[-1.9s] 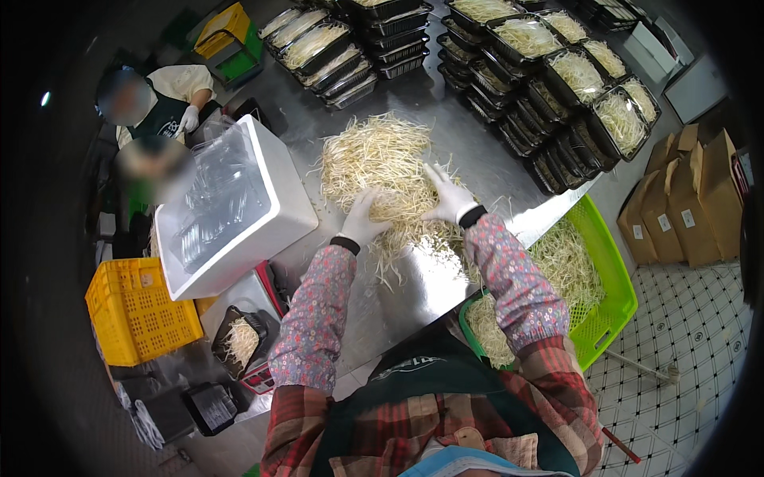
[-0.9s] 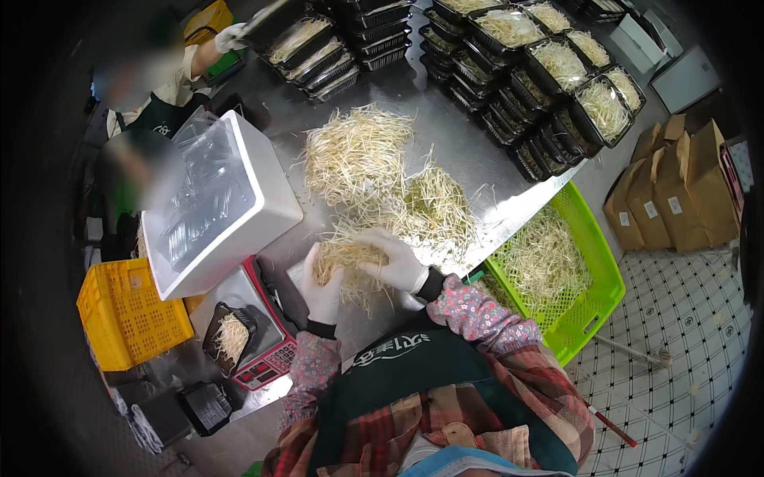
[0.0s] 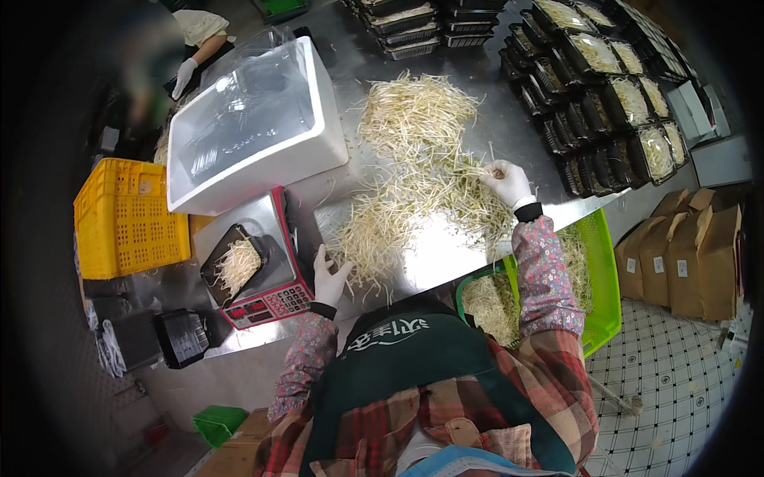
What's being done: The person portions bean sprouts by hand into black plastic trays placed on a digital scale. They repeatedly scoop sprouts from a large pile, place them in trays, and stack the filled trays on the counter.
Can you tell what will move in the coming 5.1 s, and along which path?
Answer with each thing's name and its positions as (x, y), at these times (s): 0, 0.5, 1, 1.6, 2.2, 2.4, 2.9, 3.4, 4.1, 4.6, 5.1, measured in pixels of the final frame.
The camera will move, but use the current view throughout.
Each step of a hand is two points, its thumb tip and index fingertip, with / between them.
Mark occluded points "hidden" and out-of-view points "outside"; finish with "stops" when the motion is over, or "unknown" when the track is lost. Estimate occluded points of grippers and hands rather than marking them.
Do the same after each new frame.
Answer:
small bunch of bean sprouts: (374, 236) (390, 214) (386, 217) (415, 193) (393, 217) (394, 228) (401, 223) (399, 235) (403, 226) (405, 233) (387, 232)
left hand: (350, 265)/(323, 246) (378, 229)/(357, 211) (382, 266)/(366, 233) (370, 210)/(369, 196) (380, 263)/(378, 243) (372, 278)/(361, 243) (359, 245)/(358, 229) (367, 262)/(372, 246) (388, 243)/(387, 216) (375, 254)/(385, 237) (362, 267)/(349, 244)
right hand: (481, 180)/(485, 174) (402, 215)/(399, 201) (397, 242)/(404, 209) (455, 205)/(456, 179) (416, 232)/(416, 198) (426, 248)/(435, 200) (435, 233)/(436, 210) (431, 220)/(434, 200) (418, 244)/(416, 218) (436, 218)/(435, 204) (390, 264)/(405, 207)

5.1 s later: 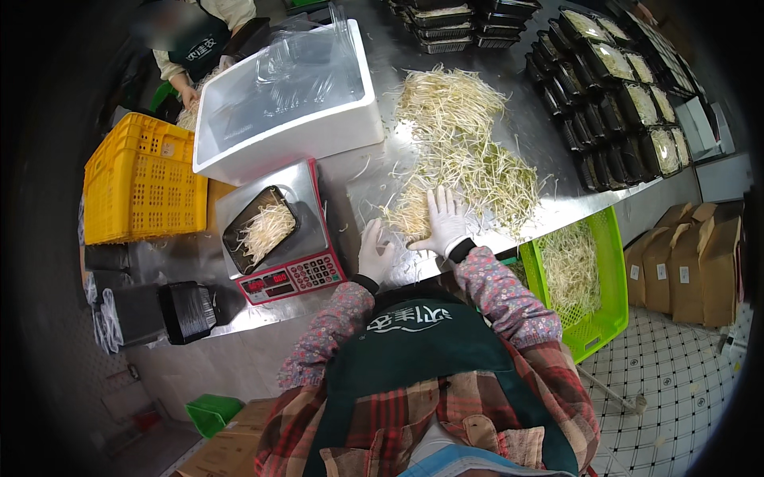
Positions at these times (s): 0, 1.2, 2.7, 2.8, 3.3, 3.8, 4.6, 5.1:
small bunch of bean sprouts: (412, 215) (396, 212) (395, 221) (395, 222) (392, 221) (396, 219) (437, 208) (411, 201)
left hand: (389, 245)/(378, 221) (395, 215)/(407, 206) (368, 220)/(388, 210) (367, 220)/(386, 210) unknown
right hand: (417, 243)/(435, 188) (406, 217)/(415, 187) (421, 234)/(423, 231) (423, 239)/(424, 236) (412, 239)/(420, 235) (476, 263)/(479, 250) (472, 189)/(437, 187) (413, 218)/(413, 204)

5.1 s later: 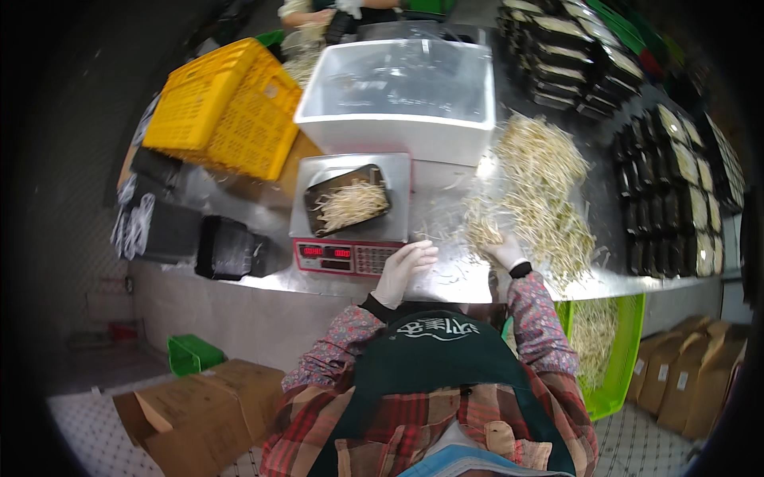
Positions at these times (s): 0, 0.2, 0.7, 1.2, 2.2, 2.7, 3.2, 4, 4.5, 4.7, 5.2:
small bunch of bean sprouts: (482, 229) (472, 217) (339, 205) (350, 202) hidden hidden hidden hidden hidden hidden hidden
black smartphone: hidden hidden hidden hidden hidden (301, 274) (309, 261) (314, 257) stops
left hand: (414, 250)/(425, 243) (342, 242)/(339, 225) (319, 206)/(307, 188) (349, 217)/(338, 192) (301, 327)/(308, 323) (367, 383)/(360, 377) (377, 390)/(366, 387) (374, 389)/(364, 385) (374, 387)/(366, 384) (377, 389)/(369, 386) (378, 393)/(368, 389)
right hand: (480, 244)/(482, 232) (470, 229)/(471, 209) (355, 216)/(342, 181) (359, 208)/(360, 181) (359, 326)/(362, 326) (421, 327)/(424, 316) (319, 267)/(330, 261) (323, 273)/(335, 257) (362, 352)/(363, 335) (362, 335)/(363, 321) (337, 284)/(335, 266)

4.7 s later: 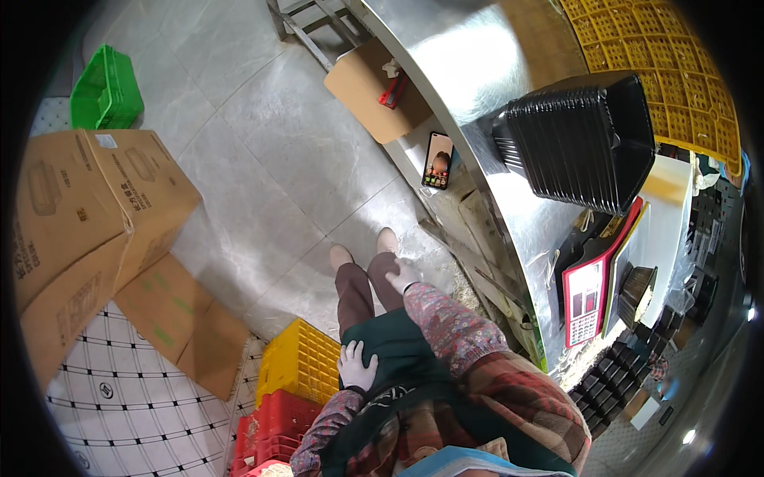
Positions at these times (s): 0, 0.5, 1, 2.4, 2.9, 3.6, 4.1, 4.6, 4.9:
right hand: (388, 274)/(398, 256) (420, 198)/(438, 179) (412, 215)/(426, 202) (413, 203)/(434, 183) (418, 200)/(437, 183) (418, 182)/(434, 166) (416, 208)/(434, 190) stops

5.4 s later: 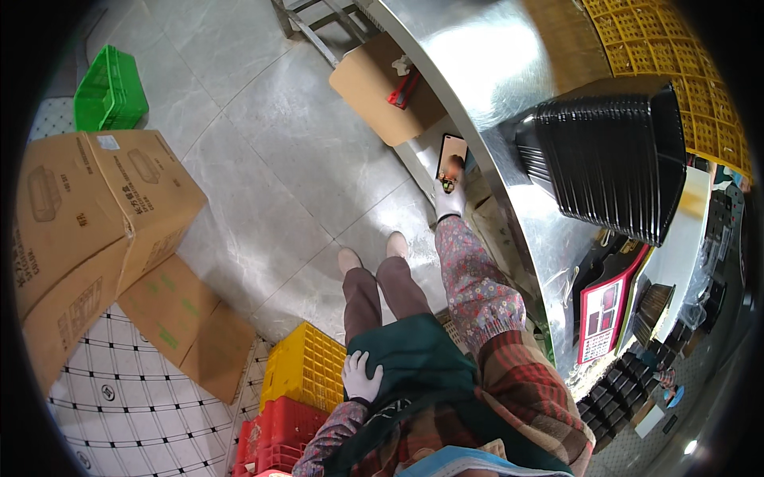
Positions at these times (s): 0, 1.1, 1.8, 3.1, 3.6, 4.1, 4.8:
large bunch of bean sprouts: hidden (624, 329) (624, 329) (624, 329) (625, 313) (640, 344) (619, 353)
loose pile of greenish bean sprouts: hidden (593, 373) (593, 373) (593, 373) (593, 373) (601, 370) (609, 365)
black smartphone: (451, 162) (438, 183) hidden hidden hidden hidden hidden
left hand: (381, 368)/(367, 353) (364, 356)/(350, 334) (502, 384)/(526, 356) (586, 375)/(599, 368) (562, 375)/(588, 345) (580, 375)/(600, 358) (578, 355)/(587, 334)
right hand: (438, 183)/(460, 174) (419, 261)/(437, 241) (537, 380)/(540, 378) (615, 363)/(621, 355) (616, 326)/(636, 306) (630, 359)/(641, 348) (605, 371)/(621, 361)

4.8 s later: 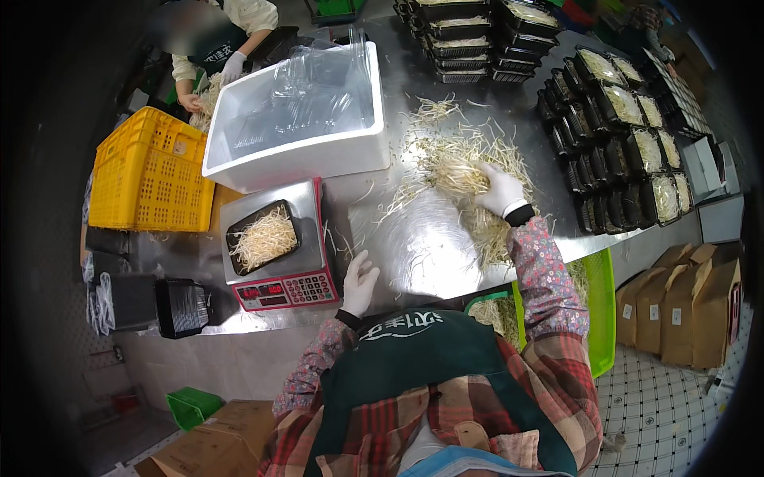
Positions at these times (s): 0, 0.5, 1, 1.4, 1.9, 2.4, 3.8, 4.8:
large bunch of bean sprouts: (457, 171) (419, 230) (424, 230) (410, 234) (412, 237) (405, 234) (418, 222) (412, 232)
left hand: (378, 272)/(366, 252) (389, 246)/(388, 245) (402, 235)/(404, 227) (387, 254)/(379, 235) (371, 265)/(363, 243) (381, 260)/(368, 240) (382, 243)/(386, 225) (388, 252)/(376, 235)
right hand: (472, 201)/(473, 165) (449, 209)/(461, 187) (455, 213)/(454, 206) (444, 218)/(461, 198) (457, 222)/(472, 199) (439, 222)/(459, 196) (439, 251)/(432, 228) (435, 230)/(441, 213)

